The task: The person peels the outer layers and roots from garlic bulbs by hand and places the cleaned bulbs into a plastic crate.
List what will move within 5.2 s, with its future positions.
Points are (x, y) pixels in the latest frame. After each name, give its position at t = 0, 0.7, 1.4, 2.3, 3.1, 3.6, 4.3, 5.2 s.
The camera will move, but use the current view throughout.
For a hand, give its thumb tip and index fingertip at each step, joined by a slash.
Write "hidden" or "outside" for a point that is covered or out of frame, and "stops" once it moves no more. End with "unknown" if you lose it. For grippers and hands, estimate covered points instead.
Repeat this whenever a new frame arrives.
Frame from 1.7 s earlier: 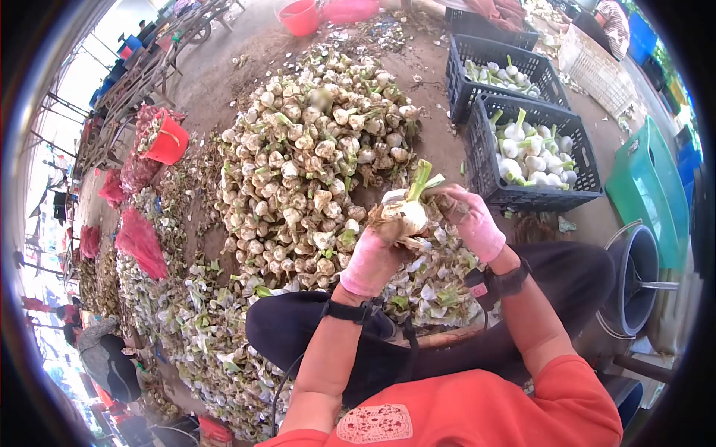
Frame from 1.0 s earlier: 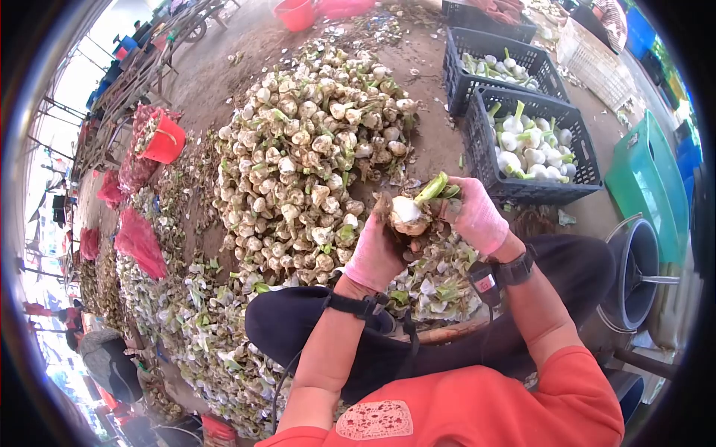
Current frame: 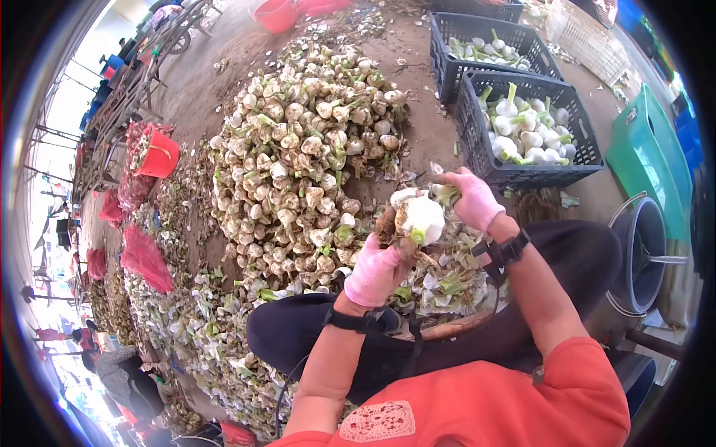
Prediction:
garlic bulb with green stem: (422, 218) (411, 216) (421, 221) (412, 226) (411, 230) (419, 243) (440, 252) (412, 194)
left hand: (415, 240)/(412, 200) (399, 217)/(408, 198) (409, 229)/(412, 204) (420, 234)/(409, 206) (423, 244)/(410, 205) (432, 257)/(421, 218) (446, 251)/(428, 206) (411, 217)/(402, 190)
right hand: (454, 194)/(440, 181) (439, 209)/(433, 194) (441, 214)/(427, 198) (442, 224)/(430, 209) (445, 222)/(431, 209) (445, 227)/(439, 214) (451, 225)/(442, 211) (463, 165)/(455, 165)

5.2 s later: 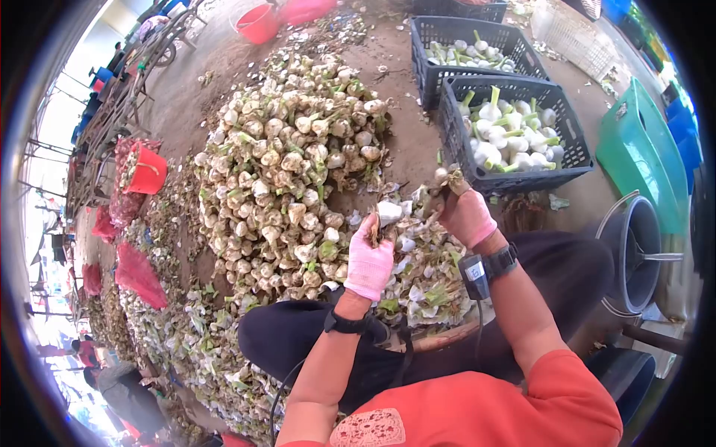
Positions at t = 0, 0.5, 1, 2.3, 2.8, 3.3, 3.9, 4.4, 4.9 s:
garlic bulb with green stem: (388, 212) (386, 233) (372, 224) (332, 231) (345, 248) (338, 242) hidden hidden hidden
left hand: (388, 236)/(378, 209) (405, 240)/(398, 225) (390, 239)/(378, 215) (366, 269)/(341, 228) (370, 292)/(352, 247) (359, 280)/(347, 244) (333, 251)/(307, 215) (328, 263)/(322, 227) (342, 278)/(338, 237)
right hand: (440, 181)/(431, 181) (395, 222)/(407, 180) (383, 229)/(361, 222) (336, 267)/(314, 225) (337, 275)/(308, 220) (322, 269)/(302, 226) (336, 175)/(320, 163) (338, 193)/(334, 189) (330, 173)/(313, 160)

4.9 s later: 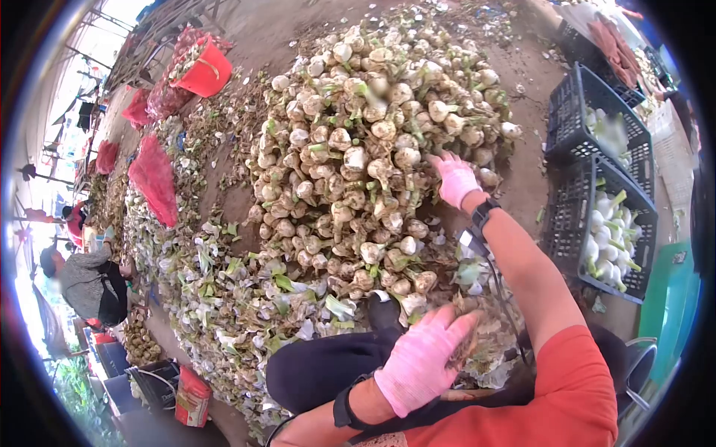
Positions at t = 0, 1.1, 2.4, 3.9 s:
large garlic bulb with thick stem: hidden (484, 326) (496, 329) (515, 365)
left hand: (457, 356)/(478, 313) (484, 330)/(482, 298) (480, 328)/(504, 305) (508, 398)/(518, 329)
right hand: (445, 183)/(433, 158) (515, 309)/(513, 281) (518, 330)/(515, 298) (517, 285)/(520, 264)

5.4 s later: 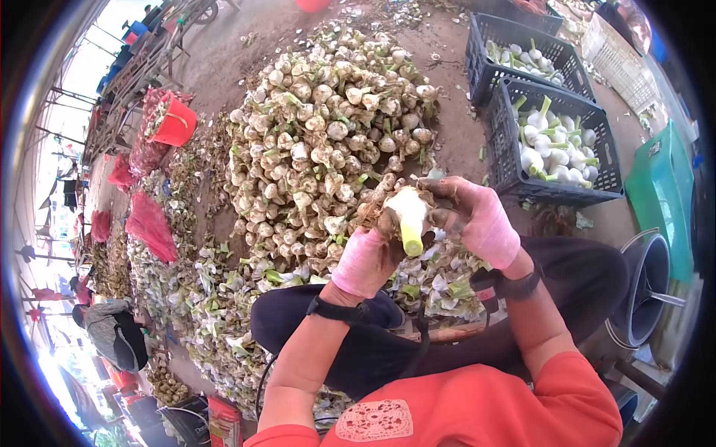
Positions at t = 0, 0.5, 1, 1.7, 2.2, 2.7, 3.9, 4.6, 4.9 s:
large garlic bulb with thick stem: (406, 211) (423, 237) (430, 248) (417, 256) (388, 238) (399, 234) (402, 236) (477, 153) hidden
left hand: (384, 210)/(410, 196) (395, 232)/(426, 220) (432, 257)/(426, 221) (409, 238)/(415, 218) (372, 203)/(375, 205) (379, 192)/(386, 202) (374, 216)/(366, 194) (415, 251)/(413, 226) (430, 268)/(434, 242)
right hand: (437, 219)/(423, 192) (441, 213)/(435, 198) (448, 214)/(436, 204) (446, 216)/(435, 199) (398, 267)/(387, 210) (412, 254)/(400, 213) (415, 227)/(398, 220) (480, 176)/(479, 147) (494, 151)/(484, 136)

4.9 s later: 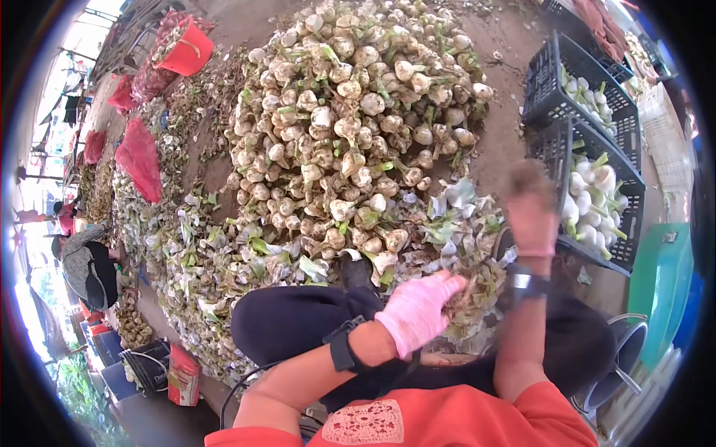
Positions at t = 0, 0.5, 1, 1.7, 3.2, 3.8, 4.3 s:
garlic bulb with short stem: hidden (410, 189) (421, 231) (415, 252) (457, 253) (412, 247) (382, 228)
left hand: (444, 311)/(457, 285) (428, 303)/(440, 269) (409, 259)/(403, 217) (432, 284)/(421, 227) (467, 287)/(461, 224) (384, 218)/(408, 204) (348, 201)/(362, 188)
right hand: (541, 193)/(538, 174) (406, 195)/(412, 184) (454, 221)/(437, 193) (454, 244)/(441, 212) (486, 249)/(480, 225) (474, 325)/(461, 313) (414, 368)/(383, 370)

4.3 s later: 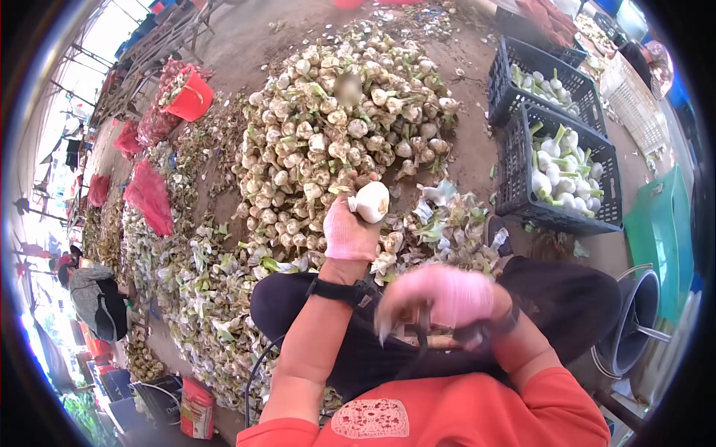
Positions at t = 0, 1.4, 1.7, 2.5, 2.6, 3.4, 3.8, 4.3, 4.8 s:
small garlic bulb with pale stem: hidden (409, 205) (405, 191) (406, 192) (407, 192) (423, 205) (426, 206) (427, 213) (425, 218)
left hand: (343, 183)/(353, 172) (412, 226)/(404, 202) (411, 214)/(392, 175) (412, 212)/(395, 177) (410, 204)/(404, 176) (433, 225)/(421, 186) (437, 224)/(427, 188) (417, 204)/(429, 193) (432, 226)/(423, 199)
right hand: (415, 303)/(386, 301) (411, 192)/(409, 192) (412, 191)/(405, 181) (428, 186)/(420, 165) (432, 189)/(426, 169) (452, 193)/(445, 176) (450, 201)/(444, 191) (452, 208)/(455, 196) (459, 204)/(452, 190)

